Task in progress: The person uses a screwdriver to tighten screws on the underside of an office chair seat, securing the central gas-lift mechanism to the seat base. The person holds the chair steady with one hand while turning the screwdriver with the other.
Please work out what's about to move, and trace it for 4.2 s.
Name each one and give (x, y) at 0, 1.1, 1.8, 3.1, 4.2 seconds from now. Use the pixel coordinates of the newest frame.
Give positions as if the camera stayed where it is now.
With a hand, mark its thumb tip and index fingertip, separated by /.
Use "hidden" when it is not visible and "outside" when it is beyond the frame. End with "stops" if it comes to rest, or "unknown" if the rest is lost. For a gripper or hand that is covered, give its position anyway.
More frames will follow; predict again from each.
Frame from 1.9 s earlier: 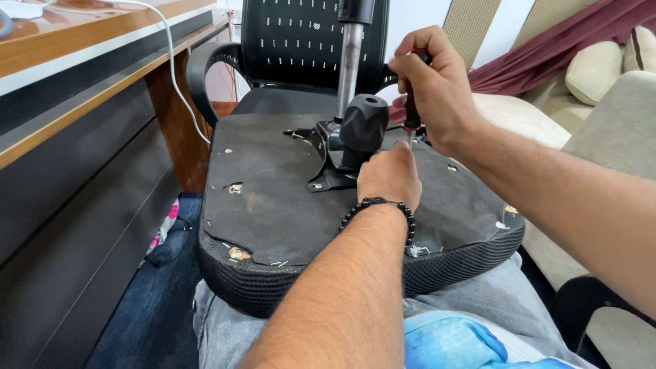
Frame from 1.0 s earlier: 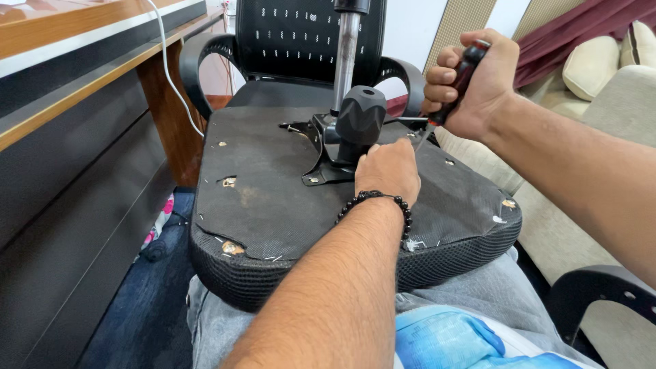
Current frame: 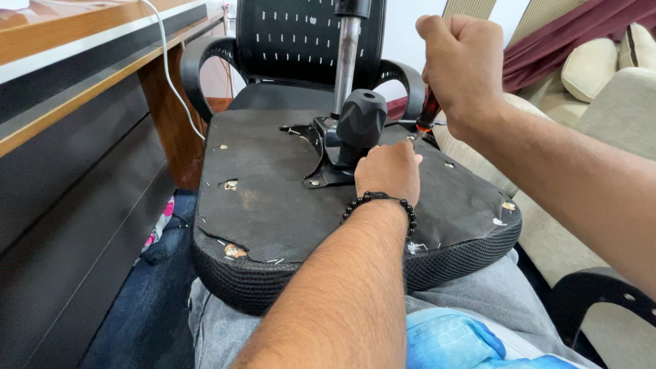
left hand: (420, 157)/(405, 159) (409, 171)/(403, 156) (409, 173)/(404, 160) (417, 160)/(406, 159) (406, 157)/(405, 153)
right hand: (424, 26)/(433, 58) (432, 4)/(462, 57) (435, 2)/(461, 49) (430, 18)/(459, 55) (465, 23)/(420, 84)

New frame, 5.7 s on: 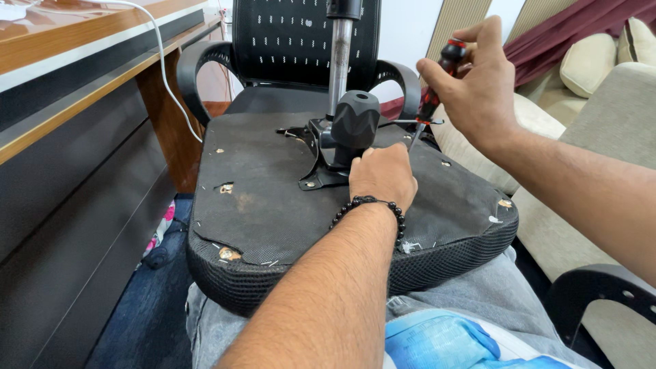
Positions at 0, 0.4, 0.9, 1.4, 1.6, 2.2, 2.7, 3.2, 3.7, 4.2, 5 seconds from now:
left hand: (401, 172)/(400, 166) (402, 172)/(398, 167) (409, 159)/(400, 165) (409, 163)/(397, 166) (402, 164)/(399, 161) (407, 162)/(401, 164) (410, 164)/(399, 164) (410, 164)/(400, 167) (412, 161)/(398, 164) (416, 150)/(407, 151) (409, 148)/(402, 153)
right hand: (419, 63)/(463, 40) (439, 65)/(457, 35) (430, 69)/(441, 41) (433, 68)/(436, 29) (427, 69)/(436, 34) (430, 82)/(450, 39) (425, 72)/(462, 42) (435, 71)/(445, 36) (431, 70)/(434, 35) (428, 63)/(441, 38) (416, 95)/(443, 34)

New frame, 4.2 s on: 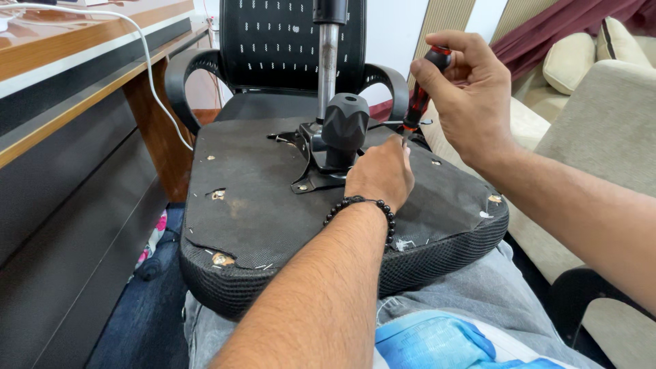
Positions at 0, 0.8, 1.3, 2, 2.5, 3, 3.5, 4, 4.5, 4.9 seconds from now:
red and black screwdriver: (418, 105) (414, 100) (406, 100) (416, 103) (417, 101) (412, 99) (404, 98) (407, 98) (403, 97) (414, 99)
left hand: (406, 150)/(397, 151) (398, 148)/(392, 153) (400, 151)/(390, 156) (401, 154)/(395, 156) (397, 159)/(395, 145) (396, 156)/(399, 138) (396, 159)/(393, 156) (393, 165)/(390, 157) (391, 159)/(389, 155) (397, 152)/(390, 155)
right hand: (413, 64)/(424, 39) (403, 95)/(427, 36) (395, 94)/(426, 27) (420, 96)/(414, 85) (408, 114)/(414, 123) (399, 120)/(410, 114) (405, 120)/(410, 118) (394, 133)/(389, 138) (391, 133)/(382, 139) (393, 133)/(401, 136)

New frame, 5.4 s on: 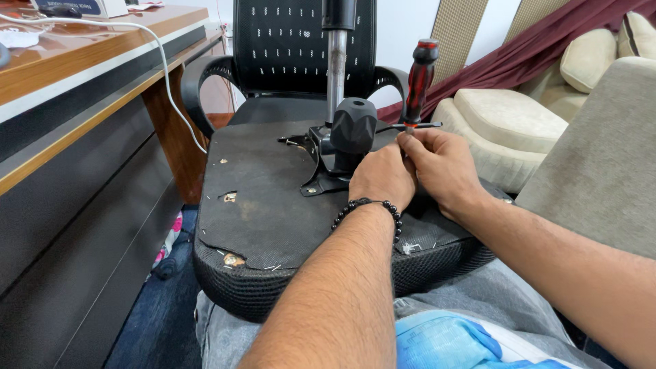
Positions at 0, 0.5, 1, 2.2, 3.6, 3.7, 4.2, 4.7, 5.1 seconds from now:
red and black screwdriver: (415, 101) (416, 102) (423, 102) (423, 100) (415, 99) (414, 99) (418, 100) (432, 100) (438, 100)
left hand: (413, 151)/(403, 157) (400, 160)/(399, 157) (405, 156)/(396, 159) (401, 158)/(400, 159) (399, 165)/(395, 165) (399, 164)/(395, 166) (407, 166)/(399, 166) stops
right hand: (403, 137)/(396, 145) (404, 135)/(396, 143) (404, 137)/(414, 140) (411, 133)/(402, 138) (406, 132)/(395, 140) (404, 132)/(392, 139) (404, 135)/(400, 140) (407, 134)/(402, 142) (411, 135)/(417, 142)

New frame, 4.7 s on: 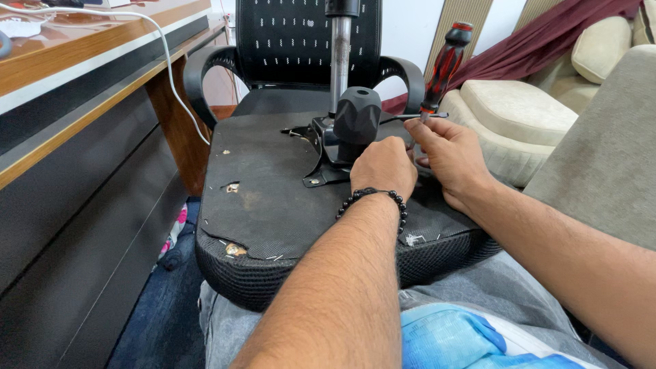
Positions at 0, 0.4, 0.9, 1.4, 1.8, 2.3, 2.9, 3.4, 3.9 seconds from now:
red and black screwdriver: (437, 89) (443, 89) (434, 88) (437, 89) (433, 88) (418, 86) (430, 86) (436, 85) (422, 86)
right hand: (411, 124)/(405, 133) (415, 126)/(421, 133) (418, 122)/(405, 132) (411, 123)/(409, 135) (414, 123)/(414, 127) (410, 125)/(411, 122) (413, 119)/(403, 128) (417, 120)/(414, 125) (407, 121)/(404, 126)

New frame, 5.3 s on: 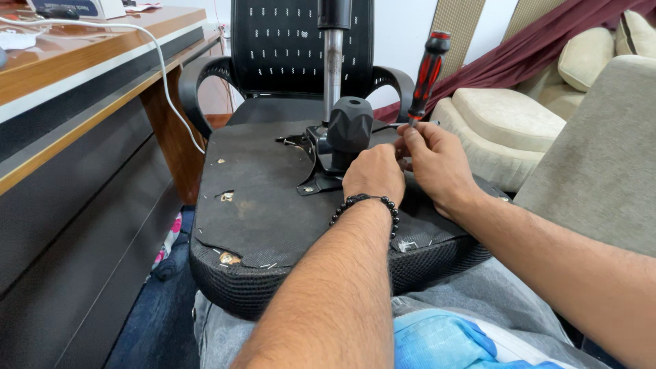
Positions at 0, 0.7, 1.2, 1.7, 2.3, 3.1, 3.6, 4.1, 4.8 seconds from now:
red and black screwdriver: (421, 96) (417, 95) (419, 94) (425, 94) (422, 93) (420, 93) (413, 94) (408, 97) (422, 100)

